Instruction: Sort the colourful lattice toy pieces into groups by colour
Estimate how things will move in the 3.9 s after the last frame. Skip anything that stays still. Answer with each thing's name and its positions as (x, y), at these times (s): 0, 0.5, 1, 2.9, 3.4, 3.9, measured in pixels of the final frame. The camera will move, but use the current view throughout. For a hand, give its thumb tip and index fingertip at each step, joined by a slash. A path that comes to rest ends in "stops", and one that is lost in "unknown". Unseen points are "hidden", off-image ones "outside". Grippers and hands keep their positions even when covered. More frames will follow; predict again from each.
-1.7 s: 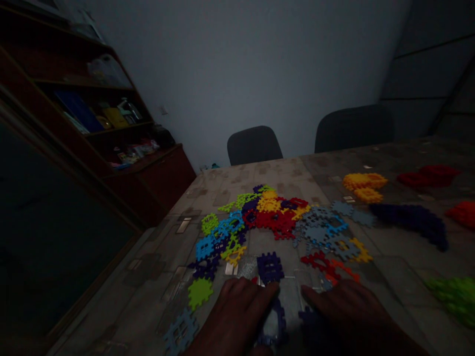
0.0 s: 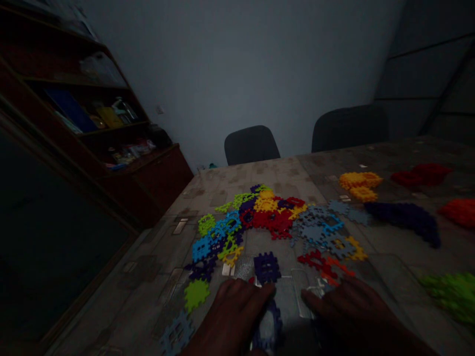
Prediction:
dark purple ring-shaped lattice piece: (267, 324) (271, 320) (266, 310) hidden hidden hidden
left hand: outside/(275, 289) (264, 319)/(274, 285) (252, 339)/(271, 271) (335, 252)/(342, 224) (375, 228)/(365, 199) (378, 221)/(369, 195)
right hand: (333, 320)/(305, 298) (318, 311)/(299, 301) (323, 311)/(291, 283) (436, 214)/(414, 187) (400, 223)/(371, 189) (403, 219)/(364, 190)

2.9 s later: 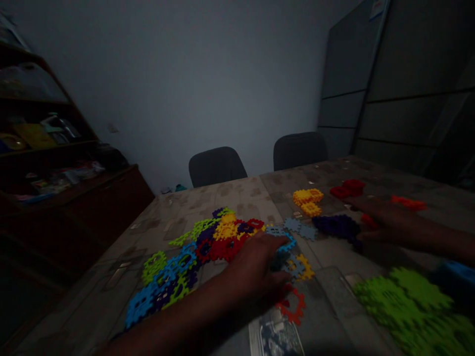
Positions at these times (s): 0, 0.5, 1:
left hand: (285, 278)/(290, 246) (322, 242)/(313, 215) (324, 234)/(315, 210)
right hand: (358, 225)/(342, 202) (340, 234)/(316, 205) (341, 230)/(311, 206)

